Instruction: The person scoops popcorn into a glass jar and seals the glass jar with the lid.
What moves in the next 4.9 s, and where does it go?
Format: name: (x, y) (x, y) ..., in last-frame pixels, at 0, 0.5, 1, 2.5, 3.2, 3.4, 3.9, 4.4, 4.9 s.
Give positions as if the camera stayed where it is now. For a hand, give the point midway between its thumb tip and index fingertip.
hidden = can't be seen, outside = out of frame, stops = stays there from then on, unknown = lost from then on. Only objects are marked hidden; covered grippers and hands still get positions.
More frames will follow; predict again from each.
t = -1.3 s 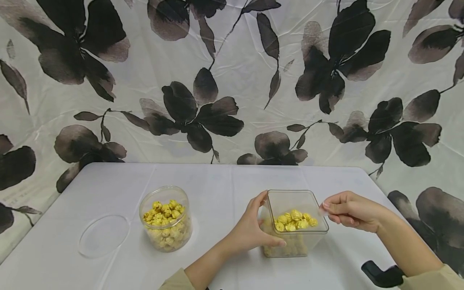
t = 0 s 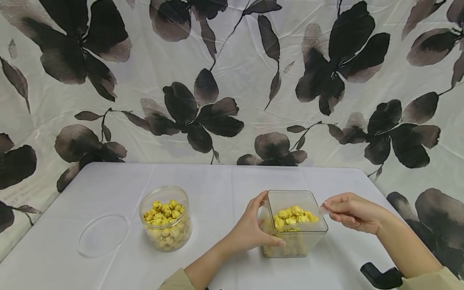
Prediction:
translucent plastic scoop: (299, 217) (299, 215) (299, 220) (307, 211) (308, 206) (308, 205) (306, 201) (302, 194) (292, 186)
left hand: (269, 212) (269, 211) (269, 212) (269, 212) (269, 212) (269, 212) (269, 212) (264, 208) (246, 201)
right hand: (316, 208) (317, 207) (315, 211) (325, 204) (327, 201) (327, 200) (326, 197) (322, 191) (314, 183)

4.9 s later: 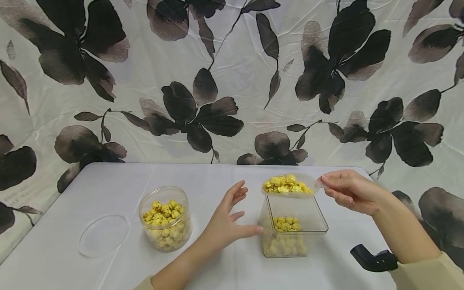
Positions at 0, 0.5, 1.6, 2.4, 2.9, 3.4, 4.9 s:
translucent plastic scoop: (291, 186) (278, 181) (224, 181) (188, 191) (181, 191) (178, 193) (271, 162)
left hand: (245, 201) (214, 196) (142, 205) (153, 211) unknown
right hand: (314, 183) (300, 178) (247, 174) (204, 179) (195, 179) (191, 183) (289, 158)

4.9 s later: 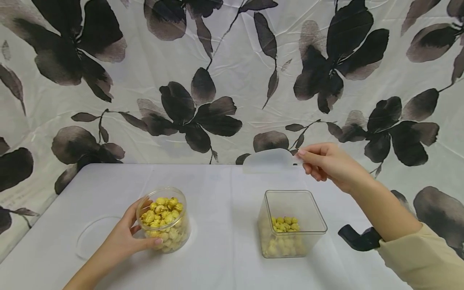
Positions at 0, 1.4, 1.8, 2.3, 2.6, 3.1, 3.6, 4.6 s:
translucent plastic scoop: (270, 162) (291, 211) (288, 216) stops
right hand: (288, 158) (305, 198) (298, 202) (301, 195) (296, 188) (269, 183) (239, 186) (185, 201)

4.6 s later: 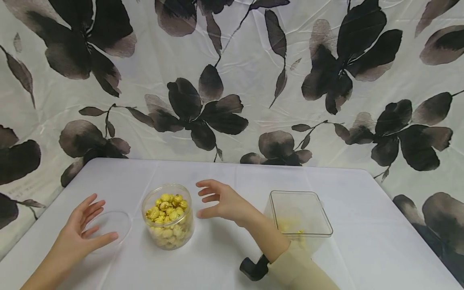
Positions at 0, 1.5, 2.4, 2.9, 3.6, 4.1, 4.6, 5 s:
clear round jar lid: (109, 230) (106, 230) (110, 228) (106, 214) (131, 196) (163, 201) (166, 205) (166, 206)
left hand: (102, 209) (96, 226) (98, 217) (101, 206) (119, 194) (159, 191) (177, 201) (181, 203)
right hand: (190, 198) (171, 208) stops

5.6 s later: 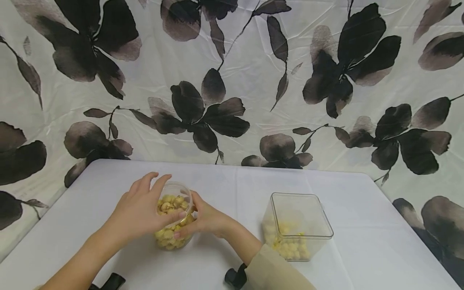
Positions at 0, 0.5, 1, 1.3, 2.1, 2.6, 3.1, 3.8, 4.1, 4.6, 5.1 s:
left hand: (175, 193) (175, 199) (181, 195) (181, 197) (174, 202) (177, 197) (178, 202) (179, 204) (178, 203) (181, 199) (183, 201)

